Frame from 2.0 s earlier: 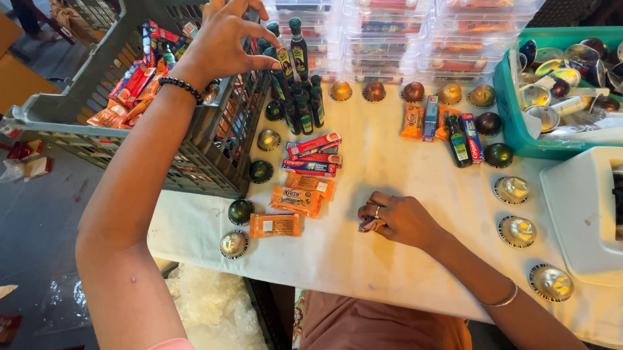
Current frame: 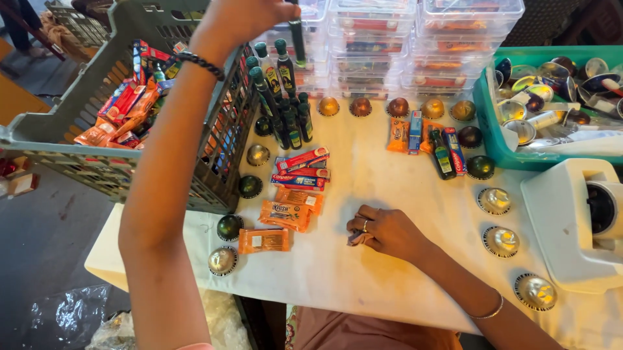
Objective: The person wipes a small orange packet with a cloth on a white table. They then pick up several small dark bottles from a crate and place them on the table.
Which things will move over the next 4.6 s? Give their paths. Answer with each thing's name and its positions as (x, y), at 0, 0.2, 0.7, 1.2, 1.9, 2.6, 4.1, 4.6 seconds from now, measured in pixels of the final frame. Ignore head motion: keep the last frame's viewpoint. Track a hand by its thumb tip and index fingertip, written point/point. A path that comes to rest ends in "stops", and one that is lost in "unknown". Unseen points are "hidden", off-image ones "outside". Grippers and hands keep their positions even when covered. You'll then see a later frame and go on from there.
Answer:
small dark bottle with green cap: (298, 42) (317, 50) (311, 69) (302, 79) (299, 71) (323, 75) (295, 75) (293, 74)
left hand: (302, 13)/(286, 8) (310, 33)/(319, 16) (320, 48)/(296, 33) (308, 52)/(282, 47) (303, 41)/(278, 39) (317, 60)/(322, 44) (294, 47)/(278, 42) (293, 45)/(279, 43)

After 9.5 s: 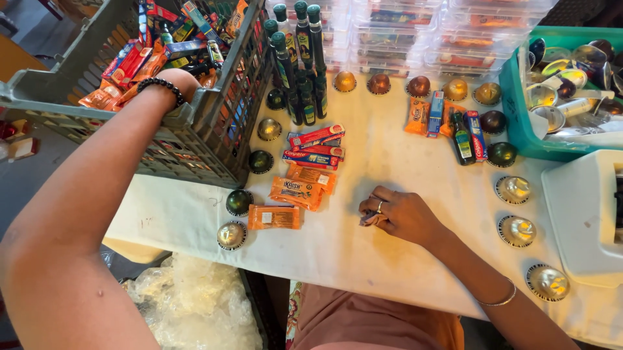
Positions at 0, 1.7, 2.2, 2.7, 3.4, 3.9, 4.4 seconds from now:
small dark bottle with green cap: hidden hidden (344, 44) (322, 54) stops

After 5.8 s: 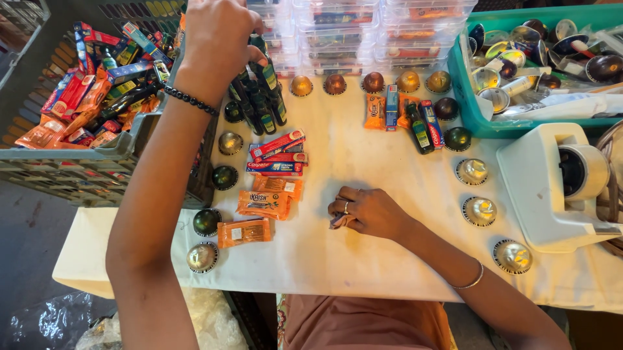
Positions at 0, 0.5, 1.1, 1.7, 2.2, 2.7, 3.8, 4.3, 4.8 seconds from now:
left hand: (264, 61)/(257, 31) (262, 50)/(261, 27) (257, 52)/(257, 27) (248, 44)/(242, 16) (137, 130)/(131, 132) (161, 128)/(149, 132) (167, 124)/(169, 123) (64, 145)/(40, 149) (85, 126)/(69, 130)

